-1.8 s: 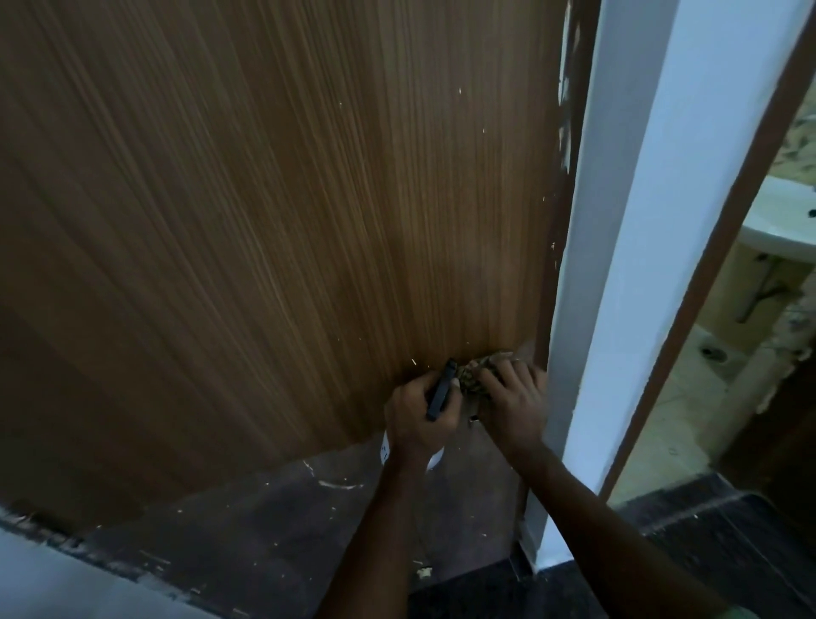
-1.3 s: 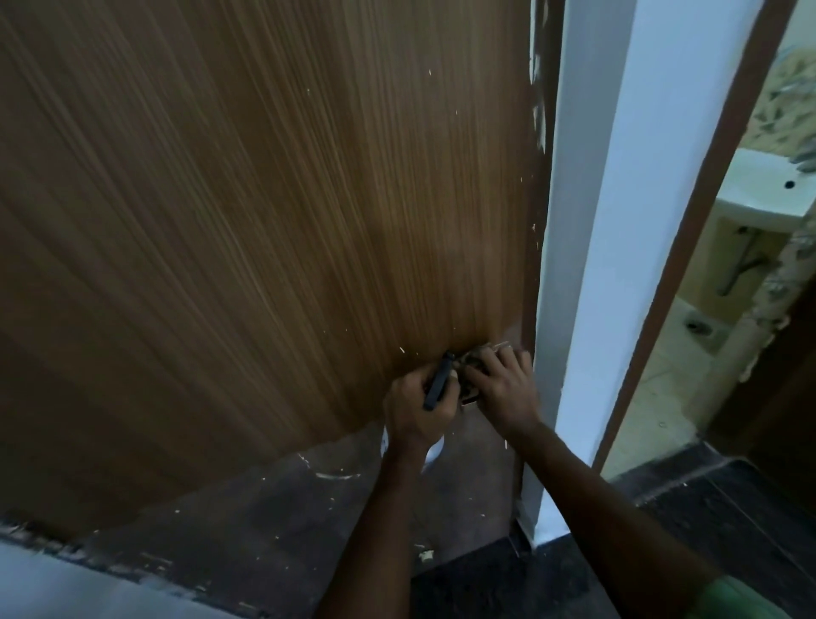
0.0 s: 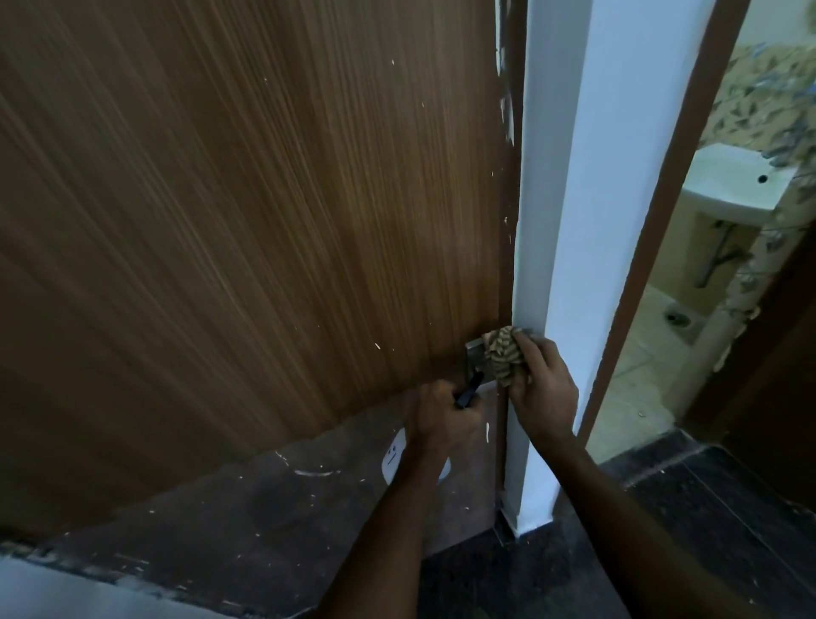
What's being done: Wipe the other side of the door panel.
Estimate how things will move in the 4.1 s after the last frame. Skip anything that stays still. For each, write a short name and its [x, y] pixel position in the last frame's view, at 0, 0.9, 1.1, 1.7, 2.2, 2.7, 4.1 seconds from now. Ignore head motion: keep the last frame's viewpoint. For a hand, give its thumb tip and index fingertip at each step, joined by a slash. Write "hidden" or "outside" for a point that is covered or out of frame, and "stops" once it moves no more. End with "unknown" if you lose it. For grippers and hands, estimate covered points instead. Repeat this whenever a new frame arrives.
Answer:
white spray bottle with black nozzle: [423, 440] [398, 473] [399, 471] [412, 446] [438, 461] [456, 463] [444, 471]
brown striped cloth: [502, 354] [495, 383] [475, 391] [470, 390] [514, 373] [507, 361] [456, 390]
left hand: [476, 396]/[465, 414] [456, 441]/[441, 454] [445, 430]/[434, 447] [450, 399]/[444, 419] [493, 419]/[480, 433] [502, 407]/[502, 416] [452, 410]/[452, 433]
right hand: [511, 365]/[521, 337] [490, 403]/[507, 375] [474, 413]/[486, 383] [478, 409]/[475, 380] [528, 381]/[523, 360] [519, 374]/[512, 360] [476, 416]/[468, 388]

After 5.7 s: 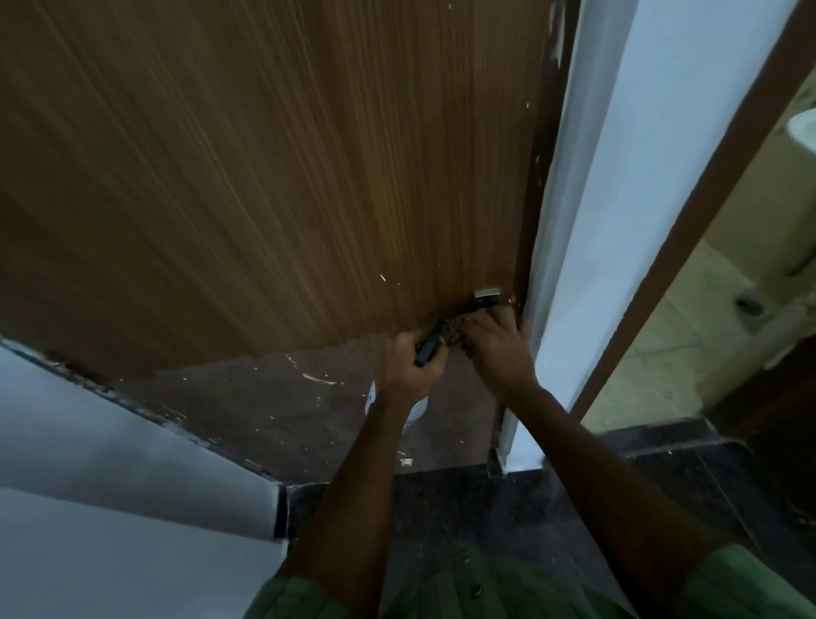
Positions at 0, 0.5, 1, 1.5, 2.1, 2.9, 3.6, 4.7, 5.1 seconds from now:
white spray bottle with black nozzle: [402, 387] [403, 386] [383, 376] [387, 377] [395, 391] [409, 401] [430, 405] [408, 446] [406, 437]
brown striped cloth: [459, 331] [469, 352] [441, 352] [476, 366] [451, 326] [447, 329] [447, 336] [485, 390] [472, 363]
left hand: [438, 345]/[431, 360] [440, 340]/[426, 364] [425, 333]/[414, 352] [428, 337]/[418, 354] [438, 355]/[433, 366] [440, 361]/[437, 373] [443, 363]/[437, 382] [441, 415]/[432, 429] [440, 408]/[431, 412]
right hand: [476, 344]/[465, 325] [481, 342]/[460, 338] [433, 351]/[422, 344] [487, 353]/[475, 354] [454, 337]/[458, 324] [447, 338]/[450, 329] [451, 336]/[451, 330] [494, 387]/[508, 387] [457, 386]/[454, 364]

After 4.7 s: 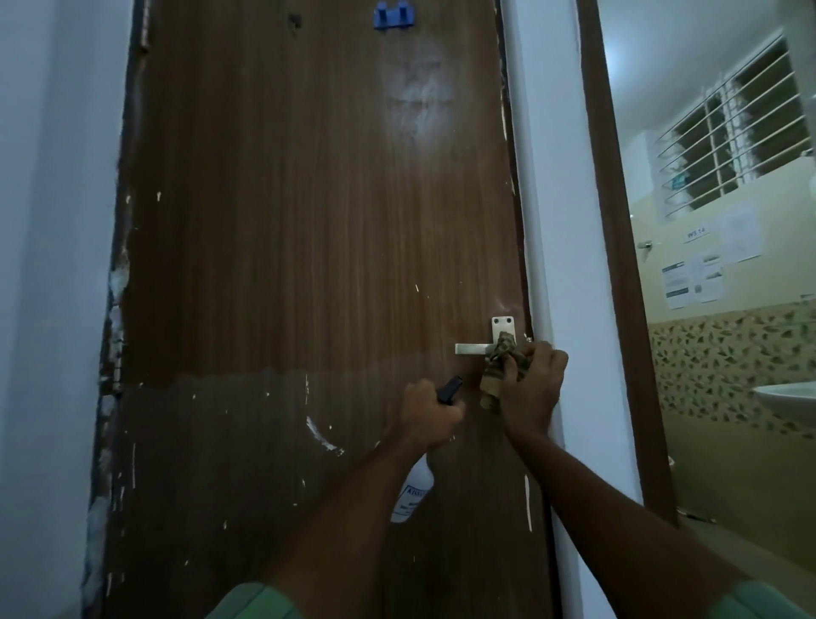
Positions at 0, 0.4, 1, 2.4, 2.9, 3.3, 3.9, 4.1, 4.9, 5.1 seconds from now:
white spray bottle with black nozzle: [416, 462] [414, 463] [415, 439] [429, 420] [430, 420] [429, 423] [432, 424] [430, 423] [346, 452] [340, 462]
brown striped cloth: [502, 366] [490, 378] [445, 344] [474, 362] [475, 366] [504, 371] [500, 394] [508, 368] [430, 349] [428, 352]
left hand: [459, 404]/[447, 417] [458, 401]/[447, 415] [452, 388]/[439, 404] [453, 371]/[443, 387] [455, 371]/[445, 388] [458, 377]/[449, 392] [462, 380]/[453, 394] [459, 378]/[450, 393] [390, 406]/[377, 419] [388, 413]/[375, 426]
right hand: [510, 359]/[523, 352] [477, 420]/[472, 385] [440, 377]/[448, 349] [479, 361]/[472, 351] [469, 367]/[465, 357] [502, 395]/[498, 376] [513, 412]/[506, 390] [515, 388]/[513, 368] [443, 376]/[427, 343] [434, 377]/[426, 344]

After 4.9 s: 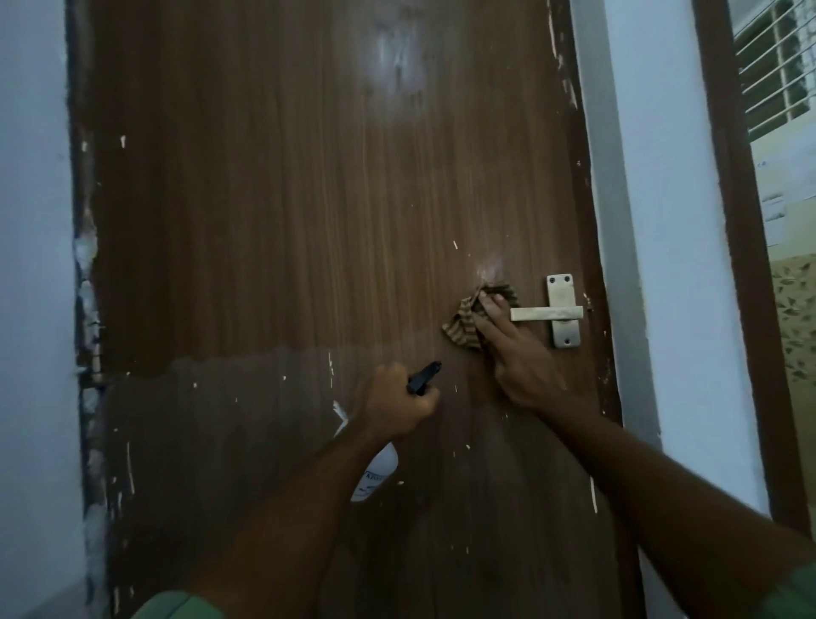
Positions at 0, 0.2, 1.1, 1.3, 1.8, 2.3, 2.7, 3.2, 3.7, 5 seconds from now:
white spray bottle with black nozzle: [380, 449] [374, 462] [341, 469] [319, 477] [263, 473] [220, 462] [189, 466] [144, 484] [92, 506] [57, 524]
brown striped cloth: [476, 316] [473, 319] [406, 330] [380, 421] [357, 357] [333, 315] [301, 320] [245, 411] [217, 419] [157, 447]
left hand: [431, 390]/[415, 407] [428, 399]/[414, 416] [381, 396]/[374, 415] [366, 400]/[357, 419] [320, 399]/[300, 421] [274, 393]/[254, 416] [247, 397]/[228, 417] [216, 411]/[199, 429] [169, 422]/[148, 444] [123, 432]/[106, 457]
right hand: [494, 349]/[472, 309] [482, 351]/[470, 310] [424, 364]/[400, 327] [410, 427]/[366, 426] [383, 377]/[340, 356] [342, 351]/[325, 317] [320, 360]/[294, 325] [268, 425]/[226, 420] [252, 421]/[205, 424] [178, 442]/[133, 445]

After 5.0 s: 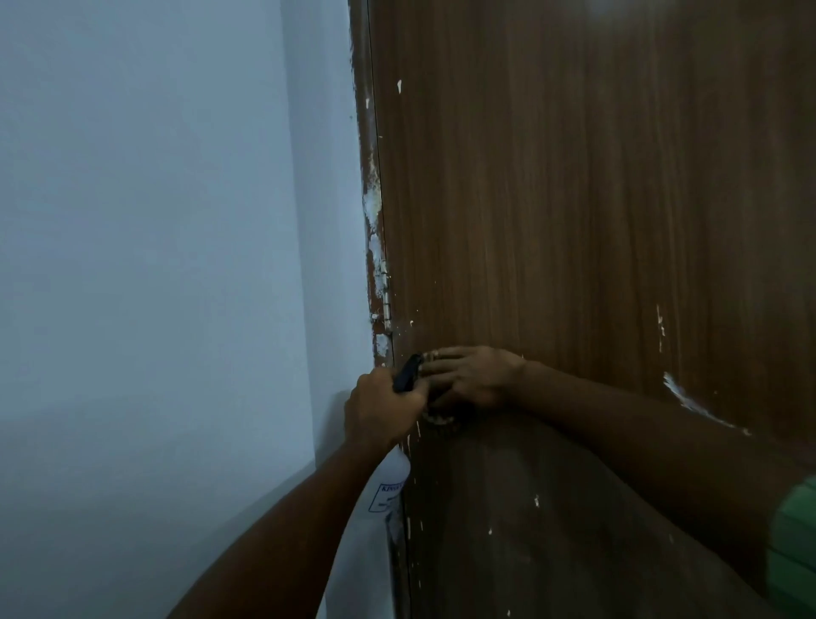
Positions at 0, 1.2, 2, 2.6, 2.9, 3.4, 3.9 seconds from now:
white spray bottle with black nozzle: [383, 453] [355, 452] [356, 482] [399, 498] [413, 492] [446, 487] [487, 475]
brown striped cloth: [442, 396] [403, 416] [425, 462] [474, 374] [484, 454] [537, 376] [600, 387]
left hand: [422, 377]/[411, 399] [370, 376]/[372, 400] [382, 406]/[383, 427] [441, 417]/[436, 438] [459, 414]/[452, 433] [498, 412]/[486, 435] [549, 405]/[530, 426]
right hand: [460, 394]/[422, 390] [429, 433]/[396, 421] [466, 485]/[427, 475] [491, 419]/[463, 385] [524, 468]/[478, 462] [573, 411]/[526, 383] [624, 436]/[581, 392]

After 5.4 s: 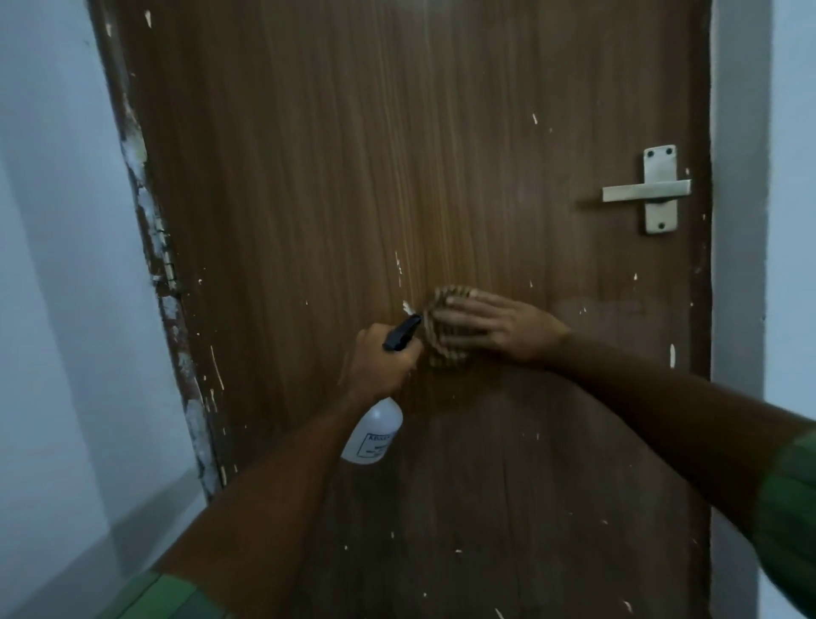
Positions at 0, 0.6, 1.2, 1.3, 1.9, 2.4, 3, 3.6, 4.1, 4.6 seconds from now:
white spray bottle with black nozzle: [376, 408] [423, 394] [455, 384] [460, 383] [485, 389] [509, 385] [532, 381] [566, 377] [592, 398] [599, 474]
brown striped cloth: [450, 325] [480, 345] [519, 318] [529, 263] [542, 340] [576, 307] [596, 327] [662, 278] [667, 342] [663, 391]
left hand: [420, 338]/[409, 360] [467, 326]/[454, 348] [500, 318]/[494, 334] [501, 316]/[495, 333] [532, 323]/[517, 344] [562, 315]/[546, 338] [583, 317]/[564, 338] [617, 313]/[601, 332] [644, 334]/[630, 355] [630, 402]/[625, 427]
right hand: [484, 336]/[441, 324] [509, 371]/[471, 354] [535, 324]/[516, 299] [541, 278]/[529, 259] [574, 360]/[542, 341] [577, 347]/[559, 311] [619, 350]/[594, 327] [668, 316]/[653, 286] [672, 374]/[657, 348] [666, 421]/[649, 394]

